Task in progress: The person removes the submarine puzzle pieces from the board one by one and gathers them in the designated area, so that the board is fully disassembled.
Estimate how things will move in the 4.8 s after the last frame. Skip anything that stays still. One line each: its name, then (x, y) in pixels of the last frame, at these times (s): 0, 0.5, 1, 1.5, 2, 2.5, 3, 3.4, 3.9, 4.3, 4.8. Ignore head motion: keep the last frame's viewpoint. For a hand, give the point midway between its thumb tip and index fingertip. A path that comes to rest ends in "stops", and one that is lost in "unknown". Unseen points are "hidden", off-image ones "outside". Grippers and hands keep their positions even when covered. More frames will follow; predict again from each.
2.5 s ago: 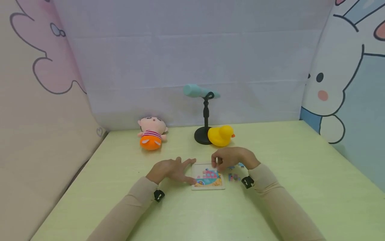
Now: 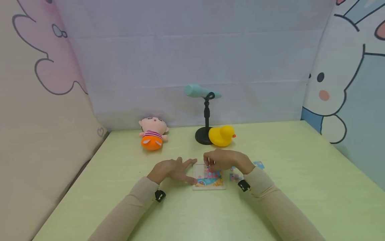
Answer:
pink puzzle piece: (209, 173) (209, 172) (209, 172) (211, 171) (220, 169) (229, 172) (232, 173) (234, 174) (237, 175) (241, 174) (248, 175)
right hand: (208, 168) (209, 168) (210, 169) (211, 167) (220, 165) (228, 167) (232, 168) (235, 170) (237, 169) (242, 168) (246, 169)

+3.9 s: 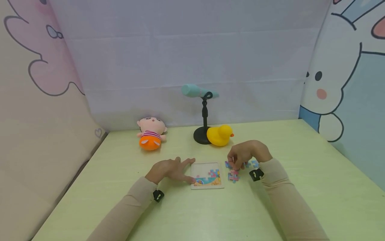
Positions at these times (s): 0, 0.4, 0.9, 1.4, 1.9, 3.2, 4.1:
pink puzzle piece: (235, 174) (239, 173) (246, 174) stops
right hand: (235, 169) (240, 168) (244, 168) (244, 168) (243, 165) (224, 160) (215, 170)

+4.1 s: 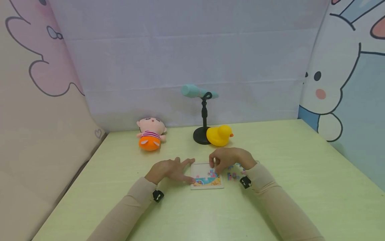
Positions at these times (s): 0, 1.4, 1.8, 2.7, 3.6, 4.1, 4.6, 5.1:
blue and pink puzzle piece with dark spot: (214, 174) (214, 172) (214, 172) (226, 169) (238, 166) (245, 168) (255, 170) (259, 173)
right hand: (214, 170) (212, 170) (213, 169) (223, 165) (235, 162) (243, 164) (253, 168) (256, 170)

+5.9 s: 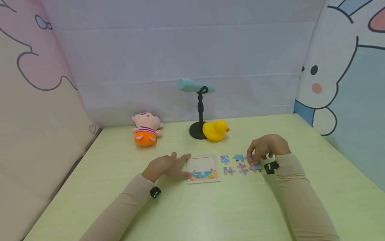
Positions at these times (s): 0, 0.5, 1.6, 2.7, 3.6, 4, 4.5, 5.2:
right hand: (252, 164) (252, 164) (233, 154) (215, 162) (203, 172) (198, 174) (195, 175) (195, 172)

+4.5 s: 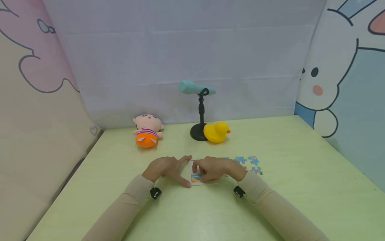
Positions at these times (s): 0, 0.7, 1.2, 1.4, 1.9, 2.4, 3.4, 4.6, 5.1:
orange and blue corner puzzle piece: (196, 178) (197, 177) (198, 177) (199, 177) (207, 178) (216, 180) (229, 185) (233, 187) (233, 187)
right hand: (197, 177) (197, 173) (199, 172) (201, 172) (209, 172) (217, 174) (229, 179) (219, 172) (210, 176)

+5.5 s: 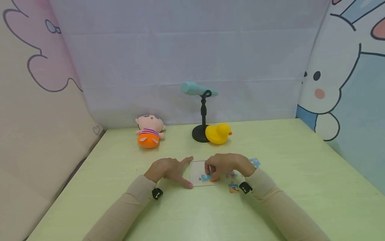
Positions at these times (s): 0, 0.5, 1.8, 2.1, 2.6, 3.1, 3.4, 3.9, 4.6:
turquoise edge puzzle piece: (206, 177) (206, 177) (213, 175) (217, 176) (227, 177) (237, 179) (244, 183) stops
right hand: (209, 177) (209, 175) (215, 172) (222, 174) (229, 173) (242, 174) (247, 178) (251, 180) (241, 176)

